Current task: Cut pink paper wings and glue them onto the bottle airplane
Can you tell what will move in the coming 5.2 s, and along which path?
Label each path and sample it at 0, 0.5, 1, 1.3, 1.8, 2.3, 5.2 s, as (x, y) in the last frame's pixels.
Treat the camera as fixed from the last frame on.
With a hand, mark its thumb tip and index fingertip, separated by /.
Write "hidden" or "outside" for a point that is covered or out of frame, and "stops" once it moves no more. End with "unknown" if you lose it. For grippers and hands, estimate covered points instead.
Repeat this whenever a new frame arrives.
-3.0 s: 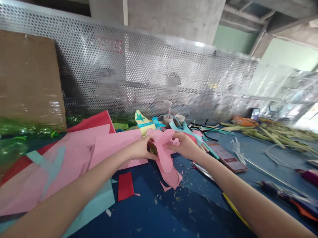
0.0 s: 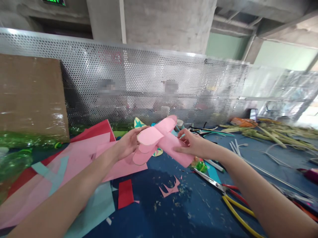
pink paper-covered bottle airplane: (169, 145) (171, 142) (172, 143) (172, 146) (171, 151) (169, 150) (157, 141)
pink paper sheet: (122, 165) (122, 165) (122, 165) (122, 165) (122, 165) (122, 165) (106, 156)
jagged pink paper scrap: hidden (162, 122) (160, 174) stops
left hand: (143, 130)/(150, 129) (144, 127)/(147, 128) (141, 126)/(149, 134) (143, 132)/(147, 134) (139, 124)/(154, 137) (150, 138)/(149, 136) (112, 134)/(113, 134)
right hand: (173, 150)/(179, 141) (174, 140)/(178, 139) (176, 140)/(177, 143) (174, 146)/(177, 144) (173, 153)/(174, 146) (172, 153)/(174, 146) (171, 230)/outside

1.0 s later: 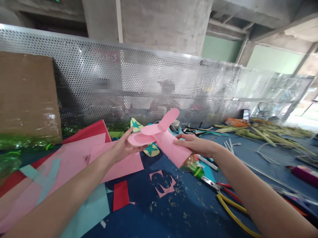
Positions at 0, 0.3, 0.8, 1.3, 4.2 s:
pink paper-covered bottle airplane: (168, 143) (167, 146) (167, 152) (165, 150) (153, 141)
pink paper sheet: (121, 164) (121, 164) (121, 164) (121, 164) (101, 157)
left hand: (137, 127)/(146, 134) (139, 133)/(143, 135) (135, 125)/(151, 137) (146, 139)/(145, 136) (108, 135)/(108, 134)
right hand: (172, 140)/(173, 143) (170, 147)/(173, 144) (169, 153)/(170, 146) (168, 153)/(170, 146) (166, 231)/outside

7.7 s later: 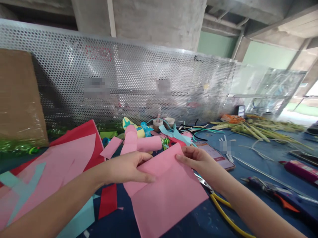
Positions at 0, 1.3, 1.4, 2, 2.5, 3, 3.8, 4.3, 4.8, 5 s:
pink paper sheet: (165, 190) (156, 145) (159, 147) (163, 147) (163, 150) (162, 198) (159, 225) (158, 220) (152, 198) (155, 219)
left hand: (158, 179)/(159, 170) (157, 141)/(151, 135) (159, 143)/(153, 134) (159, 149)/(157, 144) (162, 152)/(158, 144) (161, 188)/(157, 178) (148, 200)/(155, 203) unknown
right hand: (175, 154)/(174, 157) (177, 149)/(169, 147) (172, 155)/(168, 146) (175, 155)/(172, 145) (172, 161)/(173, 144) (170, 166)/(169, 163) (174, 194)/(177, 195) (171, 198)/(180, 196) (172, 191)/(165, 188) (170, 185)/(166, 184)

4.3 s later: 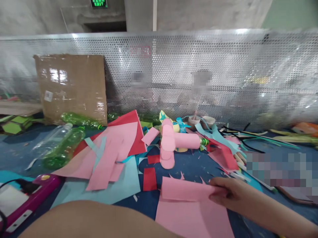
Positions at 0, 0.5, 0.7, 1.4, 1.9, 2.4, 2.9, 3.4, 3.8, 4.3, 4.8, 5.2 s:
pink paper sheet: (193, 210) (188, 188) (193, 208) (205, 209) (209, 208) (206, 202) (201, 205) (197, 201) (193, 196) (198, 211) stops
right hand: (209, 196)/(221, 199) (212, 191)/(203, 185) (212, 184)/(205, 181) (214, 181)/(210, 176) (213, 174)/(221, 183) (213, 170)/(219, 179) (208, 180)/(206, 177) (206, 175)/(203, 171) (207, 182)/(200, 170) (210, 207)/(209, 200) (211, 208)/(196, 186) (212, 208)/(202, 197)

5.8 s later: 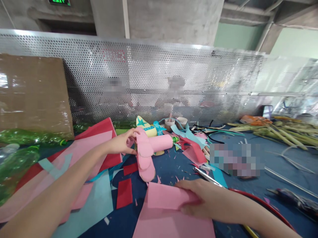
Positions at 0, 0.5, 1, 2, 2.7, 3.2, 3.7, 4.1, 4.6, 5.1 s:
pink paper-covered bottle airplane: (153, 145) (146, 148) stops
pink paper sheet: (173, 215) (172, 215) (190, 221) (193, 229) (191, 227) (185, 226) (182, 230) (183, 231) (184, 230) (181, 219)
left hand: (137, 153)/(140, 136) (123, 154)/(135, 136) (178, 182)/(185, 164) (163, 182)/(169, 192) (166, 184)/(170, 192) (166, 183)/(170, 179) (161, 181)/(171, 190) (159, 185)/(168, 194) (159, 186)/(169, 187) (164, 171)/(167, 171)
right hand: (185, 211)/(177, 202) (186, 217)/(177, 190) (194, 185)/(200, 191) (195, 183)/(189, 185) (202, 187)/(189, 191) (193, 186)/(188, 186) (195, 193)/(183, 194) (198, 196)/(186, 199) (206, 192)/(198, 192) (199, 178)/(192, 174)

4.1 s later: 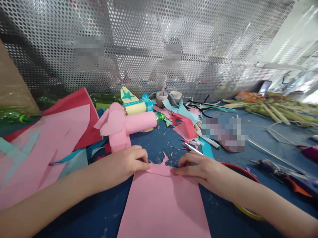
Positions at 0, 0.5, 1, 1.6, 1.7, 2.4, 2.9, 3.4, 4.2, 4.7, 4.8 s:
pink paper sheet: (164, 204) (165, 204) (162, 198) (167, 198) (166, 199) (161, 204) (154, 194) (158, 192) (169, 211) (169, 195) (170, 193)
left hand: (142, 164)/(152, 171) (141, 164)/(152, 165) (147, 151)/(151, 149) (152, 161)/(157, 163) (151, 162)/(156, 158) (154, 165)/(157, 171) (147, 151)/(146, 156) (149, 153)/(147, 159) (156, 174)/(151, 189) (149, 149)/(139, 162) (150, 149)/(140, 160)
right hand: (183, 171)/(170, 174) (191, 167)/(182, 168) (185, 156)/(179, 151) (184, 160)/(182, 157) (183, 162)/(182, 164) (173, 164)/(169, 165) (179, 153)/(180, 154) (172, 149)/(174, 156) (162, 169)/(157, 175) (183, 147)/(188, 154) (185, 144)/(192, 150)

